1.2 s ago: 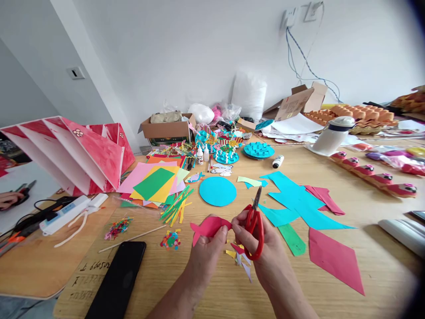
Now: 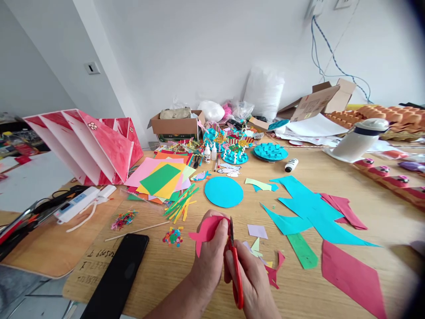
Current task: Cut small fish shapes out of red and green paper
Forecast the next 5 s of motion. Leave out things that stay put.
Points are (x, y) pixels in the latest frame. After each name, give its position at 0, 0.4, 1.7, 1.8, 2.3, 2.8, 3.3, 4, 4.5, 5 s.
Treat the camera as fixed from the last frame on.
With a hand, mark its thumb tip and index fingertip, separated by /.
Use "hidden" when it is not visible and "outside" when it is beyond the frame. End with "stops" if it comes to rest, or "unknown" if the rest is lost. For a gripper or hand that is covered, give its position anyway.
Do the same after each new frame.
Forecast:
red-handled scissors: (234, 259) (237, 262) (239, 267) (239, 267) (239, 266) (270, 231) (279, 215) (264, 210) (257, 214) (252, 214)
red paper fish: (208, 229) (208, 231) (208, 234) (208, 234) (208, 234) (219, 234) (246, 231) (245, 220) (240, 219) (206, 188)
left hand: (223, 219)/(226, 229) (224, 221)/(227, 230) (227, 225)/(229, 233) (227, 225)/(229, 232) (227, 226)/(230, 233) (235, 227)/(236, 237) (217, 219)/(222, 227) (242, 208)/(235, 211) (237, 208)/(235, 207) (201, 182)/(202, 182)
right hand: (226, 249)/(229, 271) (227, 250)/(232, 274) (229, 256)/(233, 280) (229, 257)/(234, 281) (231, 258)/(236, 284) (247, 235)/(251, 228) (262, 222)/(266, 219) (249, 214)/(253, 214) (245, 224)/(252, 222) (241, 218)/(245, 221)

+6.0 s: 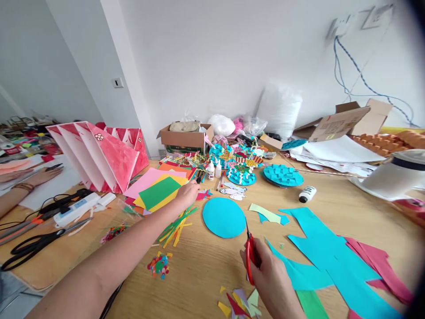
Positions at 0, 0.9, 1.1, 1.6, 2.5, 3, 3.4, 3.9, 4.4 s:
red-handled scissors: (250, 252) outside outside outside (335, 314) (323, 301) (305, 309) (310, 309) (283, 279)
square red paper sheet: (355, 315) (355, 315) outside outside outside (254, 299) (243, 318) (235, 318) (237, 317)
left hand: (203, 190)/(203, 188) outside outside outside (259, 289)/(247, 287) (234, 277)/(226, 280) (233, 305)/(234, 300) (234, 310)/(248, 304) (231, 312)/(233, 307)
right hand: (245, 249)/(248, 257) outside outside outside outside (284, 290)/(296, 292) (280, 299)/(289, 315) (273, 297)/(279, 291) (257, 278)/(263, 276)

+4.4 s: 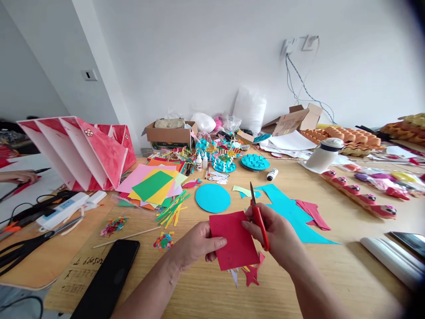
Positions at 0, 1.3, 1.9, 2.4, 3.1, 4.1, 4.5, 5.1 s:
red-handled scissors: (258, 218) (240, 263) (239, 261) (241, 261) (243, 267) (249, 272) stops
square red paper sheet: (233, 239) (210, 204) (214, 207) (216, 208) (220, 212) (224, 213) stops
left hand: (229, 240)/(229, 243) (218, 217)/(218, 219) (223, 219)/(225, 225) (224, 221)/(226, 227) (229, 226)/(228, 231) (235, 227)/(235, 231) (236, 229)/(235, 228) (239, 229)/(236, 229)
right hand: (243, 222)/(246, 220) (233, 256)/(233, 280) (233, 251)/(232, 278) (237, 254)/(233, 276) (233, 263)/(237, 285) (240, 265)/(235, 281) (241, 261)/(238, 281) (244, 263)/(244, 289)

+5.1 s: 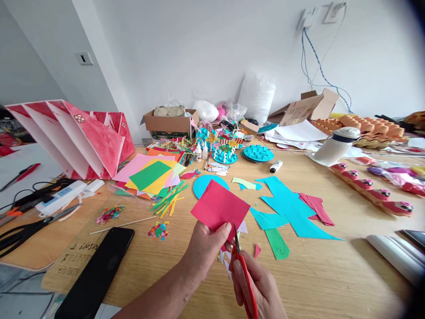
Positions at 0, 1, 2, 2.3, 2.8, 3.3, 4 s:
square red paper sheet: (220, 207) (222, 209) (223, 210) (224, 211) (224, 212) (224, 213) (229, 216)
left hand: (233, 222)/(231, 222) (235, 225)/(232, 228) (235, 227)/(230, 230) (237, 227)/(234, 227) (236, 228)/(235, 229) (235, 228)/(233, 234) (238, 233)/(235, 237)
right hand: (236, 257)/(235, 283) (234, 260)/(233, 283) (237, 261)/(231, 277) (237, 262)/(237, 284) (236, 263)/(241, 289) stops

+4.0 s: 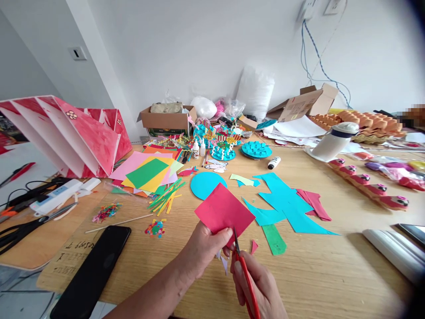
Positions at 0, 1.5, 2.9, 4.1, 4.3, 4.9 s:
square red paper sheet: (225, 213) (229, 221) (230, 224) (226, 226) (224, 226) (226, 231)
left hand: (234, 230)/(231, 234) (234, 234)/(232, 241) (234, 233)/(235, 231) (226, 231)/(227, 231) (223, 229)/(224, 229) (226, 234)/(228, 231)
right hand: (234, 260)/(239, 286) (236, 263)/(242, 289) (235, 262)/(240, 290) (229, 262)/(234, 287) (227, 262)/(231, 286) (227, 264)/(230, 287)

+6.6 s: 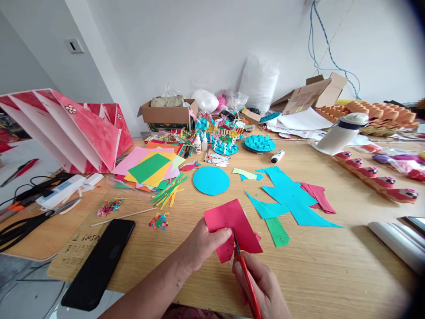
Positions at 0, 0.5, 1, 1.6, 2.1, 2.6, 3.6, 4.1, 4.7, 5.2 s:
red-handled scissors: (242, 266) (245, 269) (245, 271) (246, 270) (246, 272) (247, 274) (253, 274) stops
square red paper sheet: (232, 228) (232, 231) (231, 233) (233, 235) (230, 234) (231, 235) (242, 235) (240, 235) stops
left hand: (236, 230)/(238, 229) (239, 235)/(244, 232) (236, 237)/(240, 233) (238, 236)/(245, 232) (232, 236)/(236, 235) (233, 237)/(237, 234) (244, 234)/(245, 234) (243, 234)/(242, 235) (243, 234)/(240, 234) (242, 236)/(248, 235)
right hand: (234, 261)/(239, 285) (235, 262)/(244, 289) (236, 264)/(243, 291) (236, 262)/(245, 289) (237, 266)/(247, 291) (238, 266)/(248, 295) (246, 268)/(243, 287) (245, 265)/(244, 287) (245, 261)/(250, 290) (244, 266)/(257, 295)

